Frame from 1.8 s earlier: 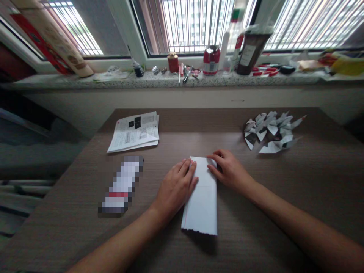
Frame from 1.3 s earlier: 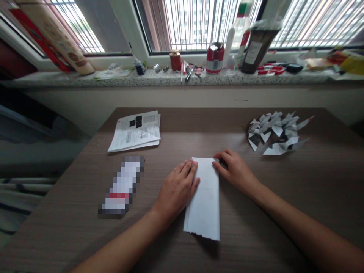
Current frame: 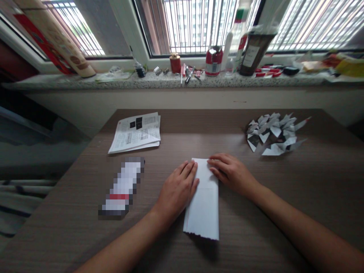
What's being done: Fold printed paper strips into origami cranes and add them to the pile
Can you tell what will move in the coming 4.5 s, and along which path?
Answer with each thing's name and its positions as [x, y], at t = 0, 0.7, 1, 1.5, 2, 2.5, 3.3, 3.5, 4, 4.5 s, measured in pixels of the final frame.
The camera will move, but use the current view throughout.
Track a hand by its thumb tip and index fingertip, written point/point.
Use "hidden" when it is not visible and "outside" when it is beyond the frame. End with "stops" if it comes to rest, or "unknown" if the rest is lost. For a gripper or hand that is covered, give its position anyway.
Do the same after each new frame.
right hand: [212, 170]/[206, 165] [211, 176]/[203, 167] [211, 177]/[202, 167] [211, 177]/[202, 168] [212, 178]/[203, 167] [211, 178]/[203, 167] [214, 185]/[206, 166] [214, 186]/[206, 166] [215, 185]/[206, 166] [210, 187]/[202, 166]

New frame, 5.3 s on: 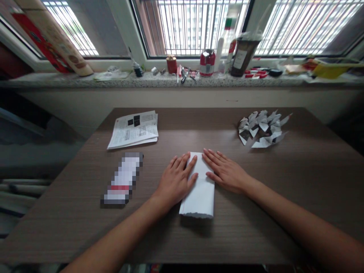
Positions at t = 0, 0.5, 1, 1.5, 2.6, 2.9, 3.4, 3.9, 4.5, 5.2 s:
white folded paper strip: [198, 184] [199, 184] [199, 183] [200, 183] [202, 181] [202, 181] [202, 181] [203, 180] [201, 176] [201, 176]
left hand: [196, 174]/[197, 158] [196, 174]/[199, 158] [196, 175]/[199, 158] [196, 174]/[199, 158] [198, 172]/[199, 157] [204, 185]/[207, 171] [208, 199]/[217, 186] [209, 199]/[218, 186] [207, 194]/[211, 174] [206, 193]/[209, 173]
right hand: [207, 176]/[202, 155] [207, 176]/[205, 154] [217, 191]/[207, 171] [226, 218]/[211, 196] [224, 192]/[213, 176] [223, 189]/[212, 176] [217, 169]/[216, 170] [214, 149]/[213, 152] [212, 150]/[213, 152] [218, 180]/[217, 180]

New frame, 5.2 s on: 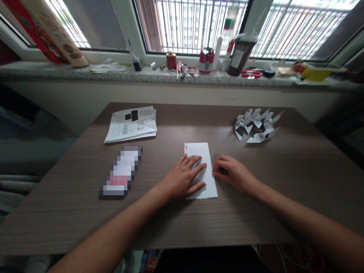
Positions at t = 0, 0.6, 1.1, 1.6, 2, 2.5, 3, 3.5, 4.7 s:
right hand: [215, 173]/[215, 173] [219, 196]/[219, 196] [214, 187]/[216, 187] [216, 196]/[216, 194] [219, 186]/[219, 186] [210, 167]/[211, 168] [209, 148]/[210, 150] [209, 141]/[210, 144] [219, 174]/[213, 162]

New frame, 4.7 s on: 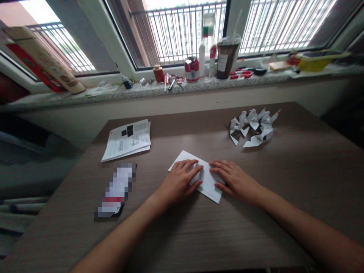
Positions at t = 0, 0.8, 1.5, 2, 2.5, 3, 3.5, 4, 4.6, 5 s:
white folded paper strip: [198, 175] [197, 171] [196, 169] stops
left hand: [201, 182]/[204, 169] [190, 176]/[196, 166] [200, 186]/[202, 168] [198, 184]/[199, 172] [198, 183]/[198, 172] [200, 183]/[198, 173] [200, 182]/[200, 172] [200, 189]/[204, 180] [199, 193]/[202, 183] [199, 193]/[203, 184]
right hand: [215, 185]/[209, 172] [218, 184]/[208, 174] [215, 196]/[203, 185] [223, 175]/[213, 166] [222, 179]/[214, 170] [221, 179]/[218, 177] [224, 172]/[219, 172] [217, 163]/[216, 161] [205, 157]/[206, 157] [204, 156]/[206, 156]

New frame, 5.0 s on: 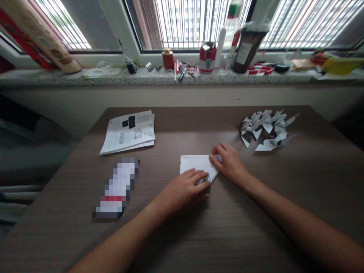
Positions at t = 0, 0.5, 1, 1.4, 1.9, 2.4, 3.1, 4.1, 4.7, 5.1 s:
left hand: [207, 196]/[210, 187] [208, 196]/[213, 183] [207, 196]/[213, 183] [204, 197]/[213, 185] [205, 198]/[215, 183] [206, 198]/[214, 179] [204, 200]/[212, 186] [205, 201]/[214, 186] [203, 201]/[214, 185] [202, 198]/[211, 187]
right hand: [212, 156]/[214, 156] [211, 156]/[214, 156] [211, 155]/[213, 155] [211, 155]/[213, 155] [211, 155]/[213, 155] [217, 174]/[209, 164] [219, 180]/[210, 169] [220, 182]/[209, 174] [214, 175]/[211, 174] [214, 175]/[211, 174]

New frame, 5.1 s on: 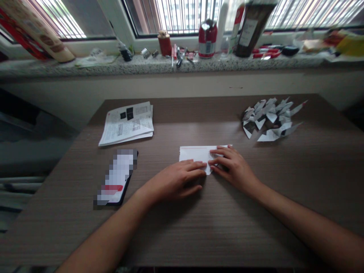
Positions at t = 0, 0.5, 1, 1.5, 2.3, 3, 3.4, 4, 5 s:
left hand: [200, 189]/[210, 177] [205, 192]/[213, 175] [206, 192]/[214, 169] [206, 193]/[214, 169] [205, 193]/[214, 171] [202, 188]/[211, 175] [204, 191]/[214, 177] [204, 191]/[214, 179] [209, 195]/[215, 171]
right hand: [213, 166]/[211, 165] [213, 166]/[209, 159] [215, 164]/[209, 153] stops

